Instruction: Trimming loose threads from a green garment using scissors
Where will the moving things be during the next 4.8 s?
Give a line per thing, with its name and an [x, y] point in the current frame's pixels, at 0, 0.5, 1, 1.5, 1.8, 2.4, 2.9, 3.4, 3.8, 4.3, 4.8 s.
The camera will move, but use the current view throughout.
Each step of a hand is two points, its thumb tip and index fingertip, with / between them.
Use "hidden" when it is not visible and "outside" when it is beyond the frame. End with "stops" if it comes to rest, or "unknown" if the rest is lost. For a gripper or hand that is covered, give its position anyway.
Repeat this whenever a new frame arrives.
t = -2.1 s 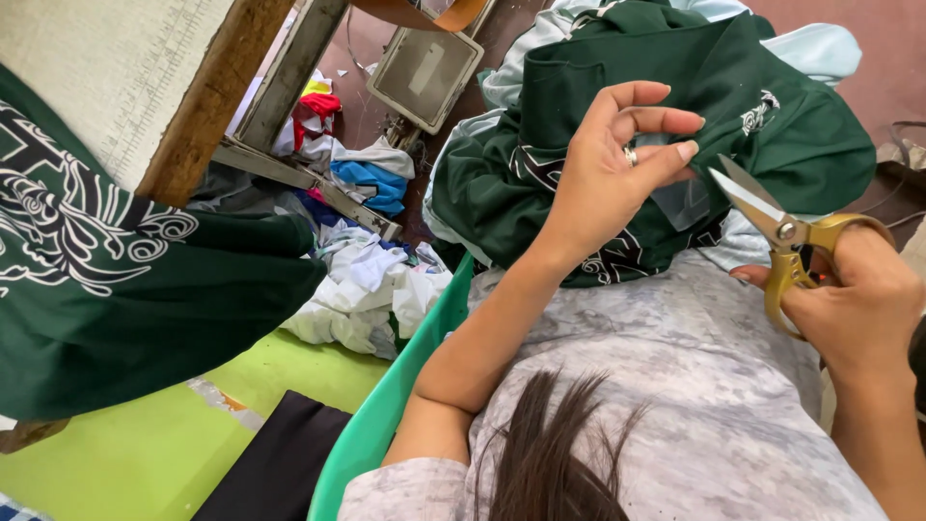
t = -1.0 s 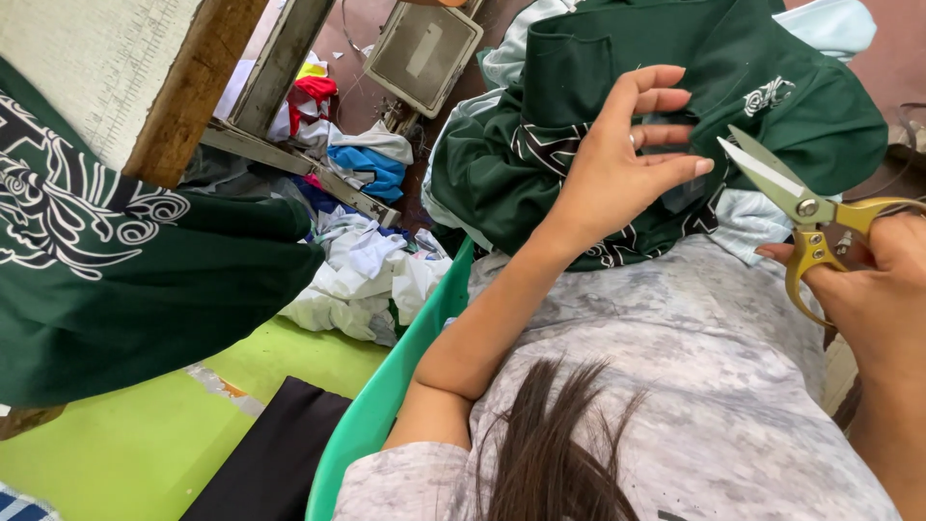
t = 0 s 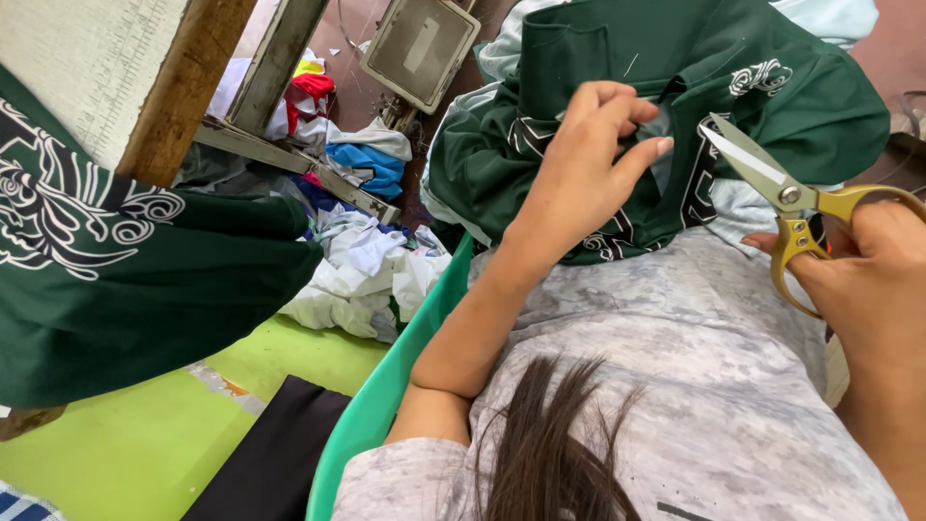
gold-handled scissors: [796, 200] [828, 266] [810, 295] [806, 293] [870, 310] [865, 304] [924, 259] [851, 90] [817, 62] [838, 115] [890, 164]
left hand: [662, 144]/[651, 115] [733, 153]/[735, 161] [747, 165]/[750, 173] [744, 171]/[750, 180] [710, 106]/[686, 102] [685, 24]/[670, 52] [786, 169]/[715, 111] [730, 110]/[746, 90] [719, 111]/[680, 117] [641, 92]/[617, 98] [655, 91]/[622, 98]
right hand: [792, 228]/[854, 267] [776, 298]/[815, 306] [795, 321]/[820, 381] [788, 317]/[811, 367] [871, 346]/[874, 406] [856, 334]/[869, 400] [900, 276]/[874, 299] [746, 103]/[787, 83] [725, 64]/[770, 49] [738, 165]/[785, 174] [775, 183]/[846, 177]

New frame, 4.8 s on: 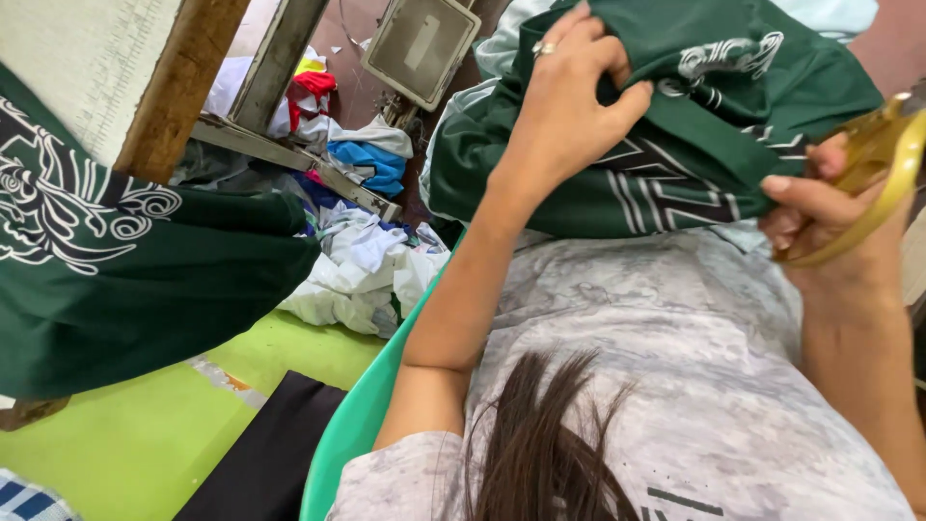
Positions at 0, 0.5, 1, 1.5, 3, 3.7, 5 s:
gold-handled scissors: [880, 159] [896, 188] [897, 206] [898, 213] [900, 186] [869, 184] [878, 170]
left hand: [644, 88]/[612, 95] [637, 132]/[631, 110] [637, 119]/[665, 121] [658, 157]/[650, 132] [696, 96]/[646, 63] [685, 88]/[660, 71] [676, 158]/[703, 130]
right hand: [766, 179]/[836, 172] [799, 208]/[857, 202] [794, 217]/[856, 212] [797, 224]/[856, 220] [791, 199]/[854, 188] [769, 203]/[826, 198] [774, 200]/[814, 201]

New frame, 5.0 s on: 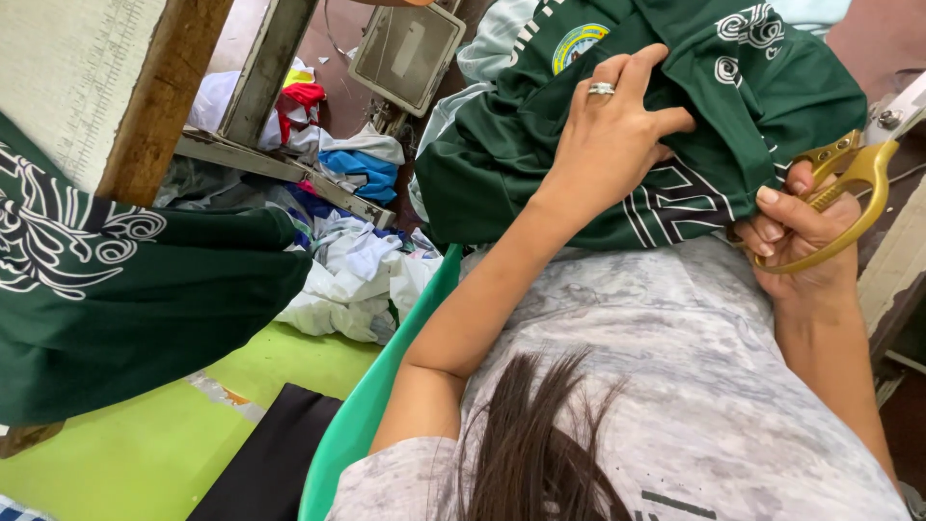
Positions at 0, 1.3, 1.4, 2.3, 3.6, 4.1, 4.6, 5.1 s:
gold-handled scissors: [861, 159] [861, 166] [835, 181] [896, 145] hidden [917, 114] [911, 62] [866, 71]
left hand: [662, 155]/[686, 126] [705, 102]/[673, 113] [715, 107]/[697, 95] [769, 178]/[721, 190] [740, 198]/[745, 198] [733, 184]/[703, 188] [732, 204]/[720, 195] [771, 133]/[752, 108]
right hand: [760, 192]/[799, 192] [744, 204]/[789, 204] [724, 221]/[776, 216] [784, 120]/[858, 141] unknown

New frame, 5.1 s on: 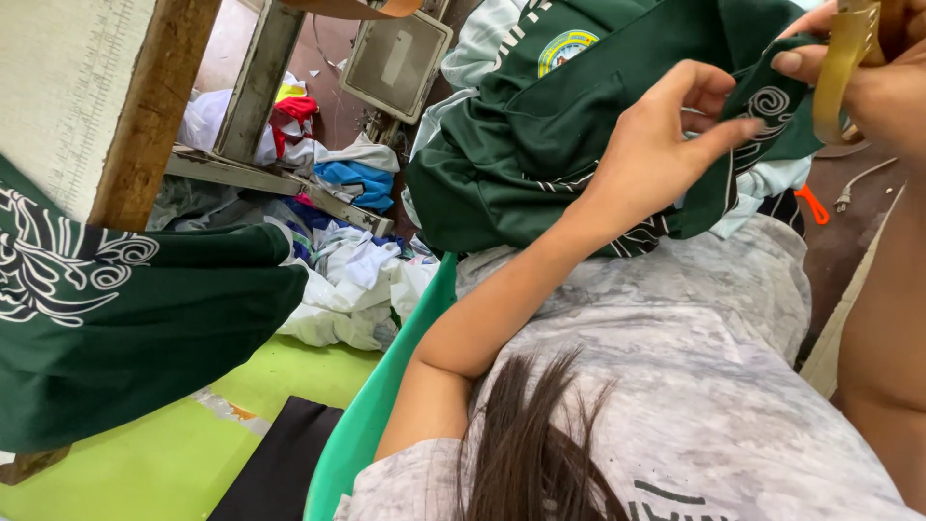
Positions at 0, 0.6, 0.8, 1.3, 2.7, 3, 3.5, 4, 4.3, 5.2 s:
gold-handled scissors: [845, 58] [840, 84] [838, 94] [822, 99] [849, 136] [837, 133] [828, 134] [818, 140] [854, 147] [857, 173]
left hand: [752, 125]/[733, 101] [738, 125]/[748, 105] [742, 132]/[743, 117] [725, 143]/[755, 76] [725, 152]/[745, 69] [715, 125]/[741, 59] [718, 141]/[756, 63] [722, 136]/[733, 119] [704, 172]/[702, 127] [691, 125]/[662, 65]
right hand: [778, 50]/[794, 38] [745, 101]/[762, 70] [738, 118]/[757, 81] [740, 130]/[798, 103] [747, 141]/[796, 115] [735, 131]/[757, 107] [737, 137]/[794, 97] [736, 140]/[765, 120] [791, 112]/[842, 130] [747, 159]/[774, 161]

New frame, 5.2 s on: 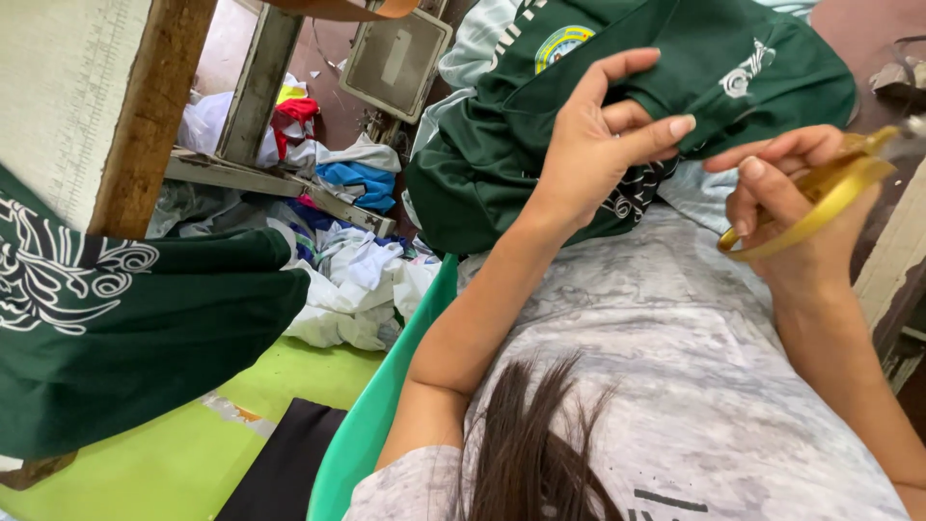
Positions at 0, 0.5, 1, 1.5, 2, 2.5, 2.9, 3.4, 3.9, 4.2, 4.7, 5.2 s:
gold-handled scissors: [854, 171] [801, 134] [810, 126] [815, 131] [832, 141] [820, 130] [835, 129] [831, 126] [869, 196] [790, 189] [752, 201] [733, 191]
dark green printed jersey: [622, 113] [633, 114] [635, 110] [634, 110] [638, 113] [637, 113] [633, 108] [633, 103] [632, 90] [627, 101] [626, 111] [625, 110]
left hand: [685, 124]/[656, 64] [698, 159]/[669, 101] [708, 146]/[663, 104] [725, 155]/[668, 112] [717, 152]/[663, 109] [697, 141]/[645, 94] [702, 146]/[655, 92] [702, 148]/[660, 99] outside [665, 41]/[628, 27] [673, 79]/[635, 55] [687, 108]/[651, 78]
right hand: [743, 158]/[770, 160] [706, 163]/[749, 160] [703, 168]/[752, 160] [706, 175]/[757, 171] [716, 166]/[779, 184] [711, 163]/[757, 162] [714, 158]/[770, 159] [714, 154]/[766, 154] [834, 223]/[844, 195] [772, 257]/[774, 226] [792, 243]/[722, 251] [756, 245]/[700, 235]

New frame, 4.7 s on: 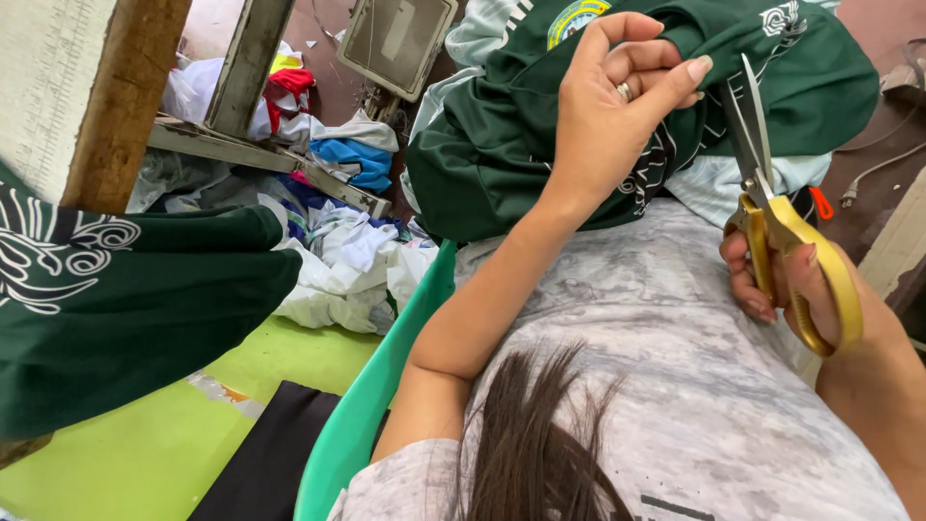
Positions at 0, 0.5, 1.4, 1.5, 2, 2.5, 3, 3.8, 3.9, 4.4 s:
gold-handled scissors: [764, 203] [746, 191] [740, 183] [741, 184] [740, 186] [739, 182] [754, 183] [801, 208] [815, 218] [785, 217]
dark green printed jersey: [644, 101] [642, 100] [641, 100] [642, 101] [642, 104] [645, 102] [646, 105] [637, 107] [637, 112] [640, 120]
left hand: [696, 70]/[657, 41] [707, 102]/[671, 67] [705, 102]/[666, 66] [707, 103]/[668, 64] [708, 101]/[676, 65] [709, 98]/[697, 82] [690, 113]/[703, 78] [669, 78]/[659, 60] [675, 83]/[659, 53] [682, 87]/[682, 58]
right hand: [803, 249]/[728, 252] [766, 249]/[707, 235] [769, 257]/[712, 229] [766, 244]/[715, 231] [763, 252]/[716, 234] [765, 253]/[714, 233] [793, 255]/[723, 235] [886, 302]/[734, 249] [887, 320]/[741, 259] [869, 302]/[732, 264]

